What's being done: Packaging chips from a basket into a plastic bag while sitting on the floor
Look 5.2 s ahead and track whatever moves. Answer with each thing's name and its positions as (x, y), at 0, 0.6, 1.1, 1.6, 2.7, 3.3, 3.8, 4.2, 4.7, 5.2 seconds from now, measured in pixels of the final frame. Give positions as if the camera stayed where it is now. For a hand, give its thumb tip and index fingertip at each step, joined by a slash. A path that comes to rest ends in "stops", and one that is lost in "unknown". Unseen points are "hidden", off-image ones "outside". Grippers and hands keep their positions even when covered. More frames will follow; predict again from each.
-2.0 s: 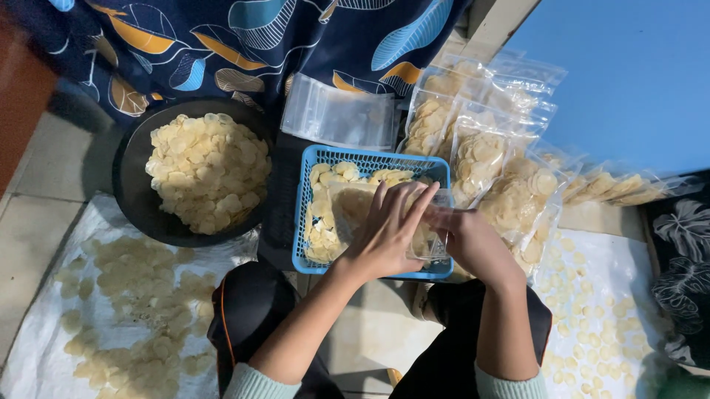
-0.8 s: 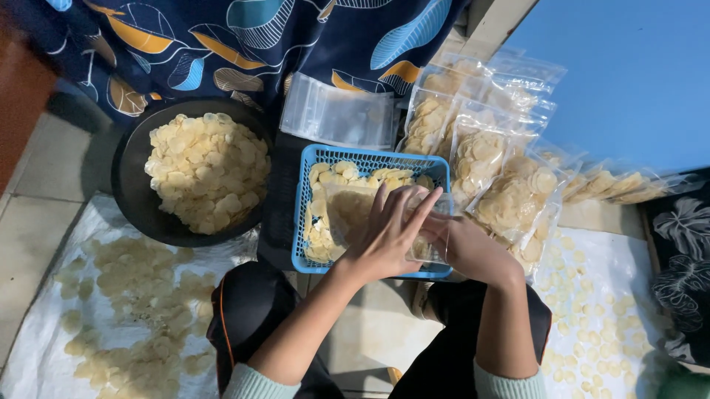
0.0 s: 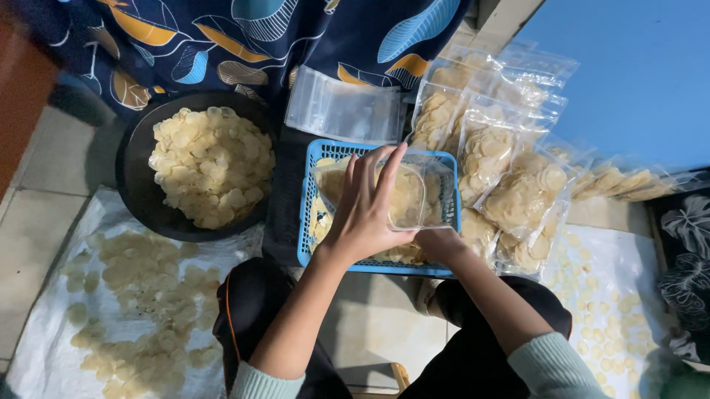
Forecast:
clear plastic zip bag of chips: (384, 191) (385, 191) (385, 193) (383, 197) (391, 221) (407, 192) (381, 200) (383, 203) (378, 205) (383, 213)
left hand: (412, 228)/(405, 142) (411, 228)/(404, 143) (413, 229)/(408, 144) (408, 233)/(412, 151) (417, 258)/(447, 194) (350, 194)/(334, 192) (362, 187)/(362, 190) (368, 194)/(362, 196) (360, 191)/(357, 194) (379, 201)/(365, 203)
right hand: (423, 249)/(422, 242) (429, 231)/(440, 219) (426, 237)/(428, 236) (490, 189)/(512, 181) (431, 243)/(426, 246) (428, 232)/(434, 183) (422, 226)/(411, 212) (425, 218)/(414, 202) (432, 214)/(432, 230) (423, 235)/(401, 202)

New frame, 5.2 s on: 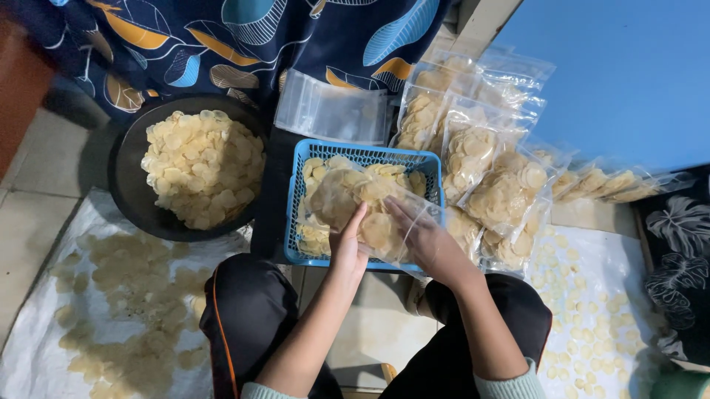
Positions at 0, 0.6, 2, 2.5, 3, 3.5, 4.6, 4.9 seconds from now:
clear plastic zip bag of chips: (369, 213) (363, 208) (366, 210) (367, 212) (363, 213) (360, 207) (349, 194) (349, 191)
left hand: (366, 202)/(353, 204) (355, 195)/(351, 201) (357, 190)/(354, 202) (360, 194)/(360, 203) (358, 198)/(353, 208) (335, 181)/(337, 190) (322, 163)/(328, 174) (321, 163)/(327, 172)
right hand: (407, 233)/(385, 201) (393, 254)/(374, 234) (394, 250)/(386, 240) (388, 252)/(375, 248) (398, 251)/(381, 223) (425, 227)/(416, 223) (384, 250)/(379, 241) (385, 235)/(388, 232)

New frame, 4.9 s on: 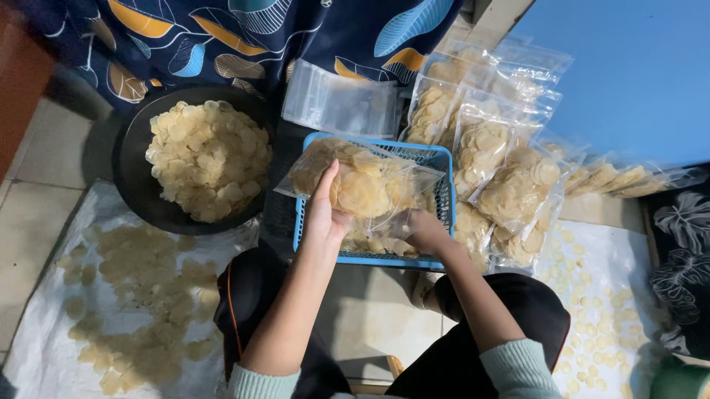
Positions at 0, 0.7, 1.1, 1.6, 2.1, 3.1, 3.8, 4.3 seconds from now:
clear plastic zip bag of chips: (362, 185) (363, 187) (372, 192) (371, 196) (374, 194) (378, 198) (382, 197) (383, 196)
left hand: (335, 156)/(340, 166) (349, 160)/(344, 179) (366, 173)/(355, 183) (362, 168)/(356, 186) (364, 172)/(357, 185) (374, 173)/(367, 190) (387, 174)/(369, 190) (359, 172)/(367, 187)
right hand: (395, 230)/(397, 227) (434, 210)/(426, 206) (418, 210)/(405, 201) (415, 223)/(402, 208) (419, 238)/(409, 221) (407, 239)/(396, 216) (409, 235)/(393, 198) (402, 241)/(380, 213)

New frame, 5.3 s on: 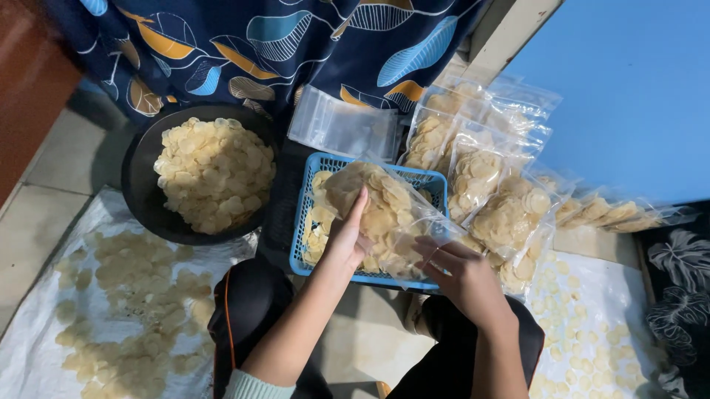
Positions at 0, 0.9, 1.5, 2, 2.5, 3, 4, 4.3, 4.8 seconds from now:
clear plastic zip bag of chips: (388, 215) (386, 217) (389, 217) (385, 216) (360, 194) (347, 195) (359, 200) (365, 204) (382, 212)
small bunch of pale yellow chips: hidden hidden hidden hidden hidden hidden (439, 214) (430, 233) hidden
left hand: (365, 191)/(373, 203) (380, 191)/(365, 213) (378, 200)/(364, 213) (388, 200)/(365, 213) (342, 168)/(346, 181) (327, 172)/(336, 178) (341, 178)/(344, 185) (352, 182)/(351, 191) (377, 196)/(364, 208)
right hand: (424, 268)/(416, 249) (400, 246)/(388, 234) (411, 240)/(406, 241) (415, 246)/(397, 232) (453, 215)/(438, 212) (393, 247)/(398, 235) (437, 221)/(452, 192) (427, 239)/(434, 229) (425, 234)/(409, 233)

